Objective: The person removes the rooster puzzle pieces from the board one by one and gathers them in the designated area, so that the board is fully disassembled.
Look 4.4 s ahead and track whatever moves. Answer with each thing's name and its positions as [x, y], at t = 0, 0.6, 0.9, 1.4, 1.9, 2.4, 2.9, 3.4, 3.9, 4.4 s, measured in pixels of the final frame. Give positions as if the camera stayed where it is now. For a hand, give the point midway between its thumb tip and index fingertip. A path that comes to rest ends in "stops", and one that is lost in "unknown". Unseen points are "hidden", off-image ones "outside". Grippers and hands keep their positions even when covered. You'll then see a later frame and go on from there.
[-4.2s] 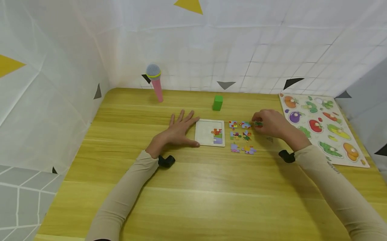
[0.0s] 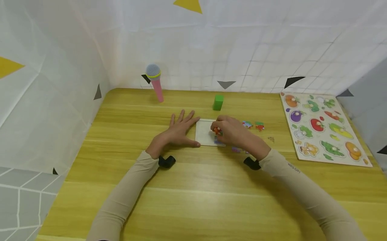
red and orange puzzle piece: [218, 131] [224, 132] [228, 130] [236, 132] [244, 133] [253, 133] [260, 134] stops
right hand: [218, 134] [225, 134] [229, 133] [237, 137] [245, 136] [254, 137] [260, 138] [262, 139] [258, 138] [250, 137]

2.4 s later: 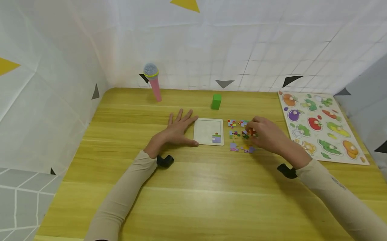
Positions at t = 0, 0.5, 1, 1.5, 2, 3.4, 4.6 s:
right hand: [252, 136] [259, 137] [260, 138] [257, 137] [248, 137] [222, 137] [218, 141]

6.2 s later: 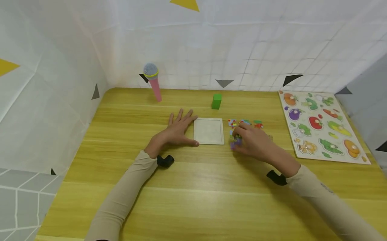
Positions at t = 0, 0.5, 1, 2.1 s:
purple and green puzzle piece: [238, 141] [247, 141] [255, 143] [263, 147]
right hand: [237, 143] [246, 144] [254, 146] [263, 148]

